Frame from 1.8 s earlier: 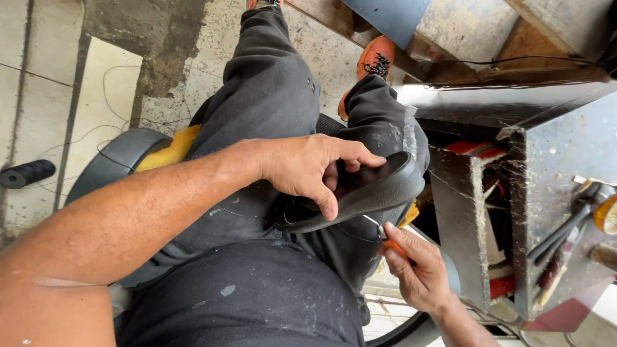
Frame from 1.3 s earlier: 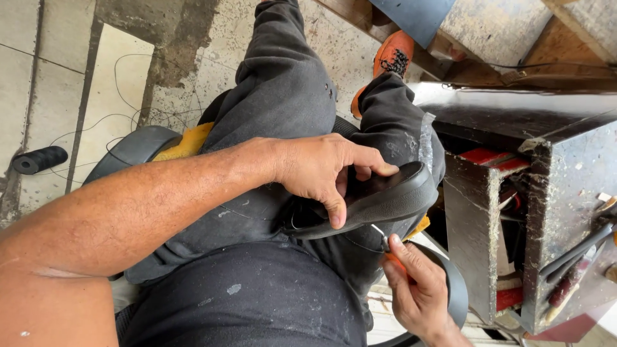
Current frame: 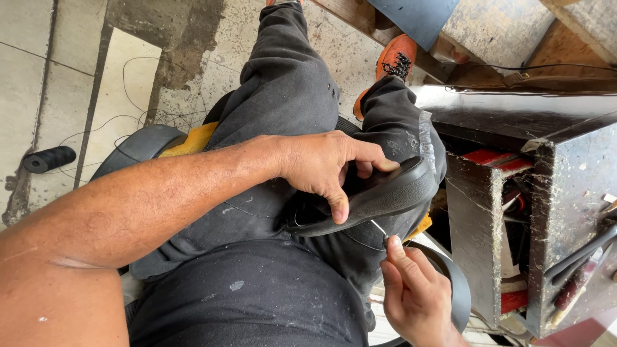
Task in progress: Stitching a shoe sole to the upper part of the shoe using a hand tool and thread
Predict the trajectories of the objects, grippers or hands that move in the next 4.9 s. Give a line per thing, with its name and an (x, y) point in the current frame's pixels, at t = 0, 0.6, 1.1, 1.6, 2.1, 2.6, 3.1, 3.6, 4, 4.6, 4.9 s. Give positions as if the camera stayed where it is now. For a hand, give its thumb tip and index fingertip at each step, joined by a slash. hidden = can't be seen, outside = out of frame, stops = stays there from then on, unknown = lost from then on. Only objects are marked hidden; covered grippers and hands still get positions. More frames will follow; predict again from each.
black sandal with grey sole: (364, 199) (364, 197) (364, 197) (364, 194) (363, 194) (365, 192) (364, 191) (373, 199) (390, 199) (387, 190) (381, 185)
orange-handled stitching awl: (392, 246) (392, 242) (391, 257) (389, 243) (389, 256) (390, 240) (387, 234) (390, 243) (411, 229) (417, 223) (413, 214)
black stitching thread: (359, 242) (359, 242) (359, 242) (359, 242) (359, 242) (359, 242) (359, 242) (295, 227) (235, 212) (253, 250) (258, 283)
left hand: (337, 223)/(395, 169) (336, 222)/(396, 170) (337, 223)/(394, 169) (338, 221)/(396, 169) (339, 221)/(395, 167) (342, 218)/(396, 166) (340, 218)/(395, 165) (351, 235)/(400, 169) (363, 262)/(353, 234) (222, 241)/(217, 236) (212, 309)/(215, 302)
right hand: (387, 264)/(392, 239) (390, 261)/(394, 241) (384, 267)/(390, 238) (389, 261)/(393, 236) (382, 265)/(388, 233) (389, 255)/(391, 231) (387, 251)/(389, 228) (383, 247)/(390, 229) (396, 239)/(403, 225) (399, 246)/(424, 222) (401, 245)/(424, 220)

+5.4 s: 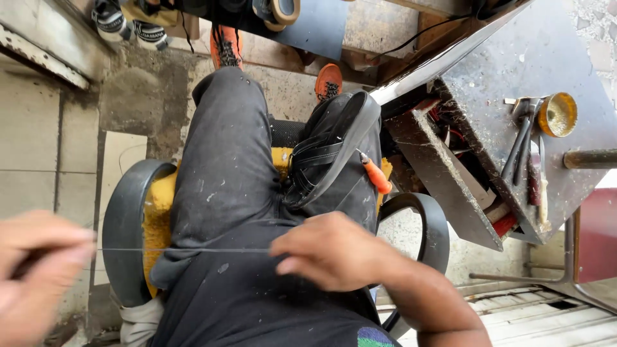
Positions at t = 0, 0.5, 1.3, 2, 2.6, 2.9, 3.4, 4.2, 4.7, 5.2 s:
black sandal with grey sole: (334, 151) (334, 151) (334, 151) (334, 151) (338, 149) (327, 149) (314, 151) (310, 148) (296, 146) (303, 149)
orange-handled stitching awl: (373, 172) (373, 172) (373, 172) (373, 172) (367, 164) (359, 164) (339, 164) (517, 207) (352, 170) (403, 178)
black stitching thread: (183, 250) (230, 177) (276, 202) (314, 222) (227, 176) (221, 175) (216, 172) (420, 172) (257, 142) (269, 131)
left hand: (88, 247)/(89, 234) (80, 197)/(88, 182) (173, 182)/(141, 178) (294, 201)/(300, 209) (337, 129)/(340, 128) (317, 147)/(318, 141) (323, 171)/(301, 146) (318, 161)/(302, 130) (238, 151)/(235, 143) (245, 133)/(230, 99)
right hand: (282, 271)/(273, 254) (338, 242)/(335, 232) (317, 237)/(330, 243) (321, 221)/(324, 228) (351, 152)/(359, 149) (341, 153)/(348, 149) (315, 152)/(332, 157) (491, 219)/(517, 205) (288, 147)/(318, 121) (376, 122)/(377, 112)

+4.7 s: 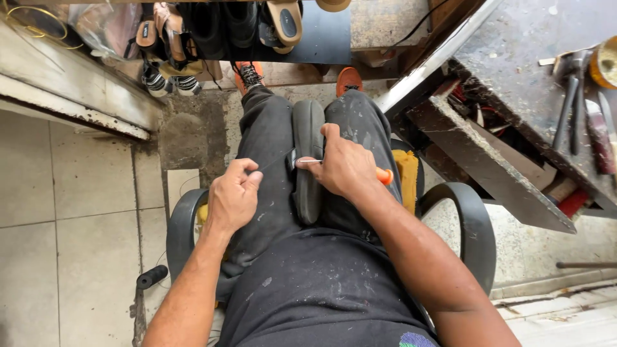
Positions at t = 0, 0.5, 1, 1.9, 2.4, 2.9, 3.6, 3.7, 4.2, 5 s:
black sandal with grey sole: (307, 161) (311, 163) (316, 159) (330, 159) (334, 161) (318, 159) (327, 157) (330, 159) (325, 159) (323, 159)
orange-handled stitching awl: (371, 173) (424, 173) (370, 162) outside (500, 199) (383, 178) (496, 144) (543, 148) (395, 248) (359, 201)
black stitching thread: (277, 162) (282, 150) (322, 147) (447, 153) (355, 153) (251, 166) (374, 136) (391, 134) (369, 149) (369, 149)
left hand: (257, 174)/(255, 167) (256, 159)/(239, 133) (316, 174)/(304, 132) (325, 174)/(324, 134) (327, 185)/(322, 144) (182, 164)/(167, 157) (332, 163)/(316, 124) (335, 163)/(321, 126) (323, 153)/(317, 137) (320, 158)/(322, 137)
right hand: (300, 162)/(326, 133) (378, 124)/(378, 114) (332, 152)/(332, 146) (610, 183)/(611, 179) (347, 176)/(361, 137) (314, 165)/(333, 149) (433, 138)/(424, 130) (483, 132)/(462, 109) (376, 256)/(375, 237) (362, 209)/(357, 181)

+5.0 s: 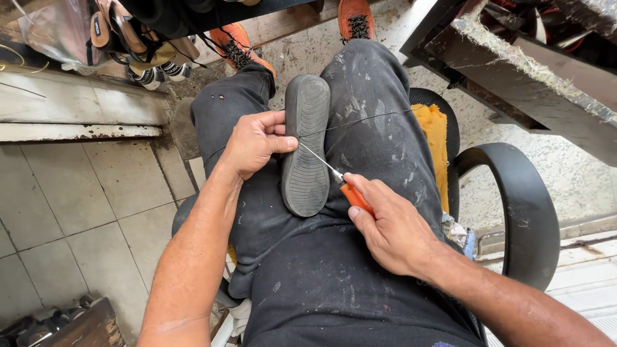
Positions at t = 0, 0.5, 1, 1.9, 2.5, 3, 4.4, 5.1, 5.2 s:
orange-handled stitching awl: (353, 194) (350, 193) (347, 191) (352, 177) (387, 180) (405, 184) (369, 182) stops
left hand: (302, 145)/(302, 116) (302, 145)/(301, 117) (305, 147)/(302, 118) (307, 151)/(305, 120) (302, 178)/(313, 130) (302, 182)/(319, 107) (305, 188)/(321, 112) stops
right hand: (354, 209)/(346, 172) (352, 205)/(344, 173) (353, 206)/(344, 178) (361, 201)/(346, 171) (395, 193)/(378, 166) (417, 192)/(400, 170) (378, 184)/(362, 166) (372, 188)/(357, 164) (373, 188)/(357, 164)

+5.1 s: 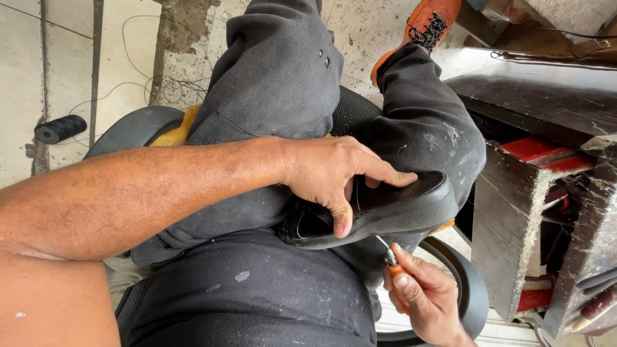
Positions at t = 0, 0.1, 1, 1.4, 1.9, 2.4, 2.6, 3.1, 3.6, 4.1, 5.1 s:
black sandal with grey sole: (371, 211) (371, 212) (381, 220) (384, 217) (381, 223) (401, 243) (393, 227) (378, 228) (383, 225) (386, 227) (363, 196)
orange-handled stitching awl: (395, 269) (395, 267) (385, 267) (401, 249) (399, 244) (424, 249) (420, 244) (410, 246) hidden hidden (361, 304)
black stitching thread: (358, 198) (358, 198) (358, 198) (358, 198) (369, 204) (375, 220) (352, 217) (326, 293) (361, 196) (366, 193) (421, 181)
left hand: (339, 242)/(415, 181) (338, 242)/(413, 181) (346, 250)/(404, 196) (352, 253)/(394, 185) (356, 256)/(386, 201) (364, 290)/(395, 212) (316, 248)/(307, 235) outside (351, 237)/(371, 216) (376, 261)/(352, 221) (365, 219)/(370, 159)
right hand: (401, 281)/(399, 246) (400, 280)/(398, 245) (389, 276)/(375, 260) (373, 244)/(398, 246) (368, 232)/(388, 238) (390, 252)/(404, 242) (390, 248)/(402, 237) (380, 249)/(405, 240) (379, 235)/(402, 228) (377, 227)/(398, 225) (426, 239)/(460, 230)

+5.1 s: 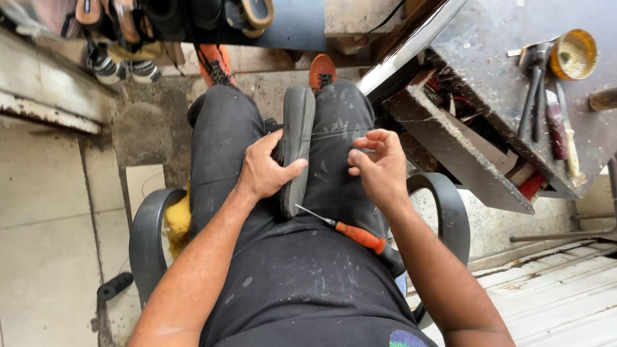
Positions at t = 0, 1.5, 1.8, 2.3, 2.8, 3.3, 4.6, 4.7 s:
black stitching thread: (337, 133) (325, 131) (315, 126) (321, 148) (326, 133) (311, 141) (233, 164) (229, 165)
left hand: (307, 164)/(289, 132) (324, 137)/(320, 139) (306, 121)/(306, 123) (301, 158)/(282, 109) (304, 158)/(289, 112) (302, 163)/(286, 113) (149, 174)/(132, 149) (84, 195)/(69, 174)
right hand: (353, 154)/(369, 136) (331, 126)/(344, 115) (324, 128)/(337, 118) (341, 175)/(339, 166) (356, 140)/(346, 145) (319, 153)/(306, 101) (353, 171)/(354, 179) (352, 171)/(345, 183)

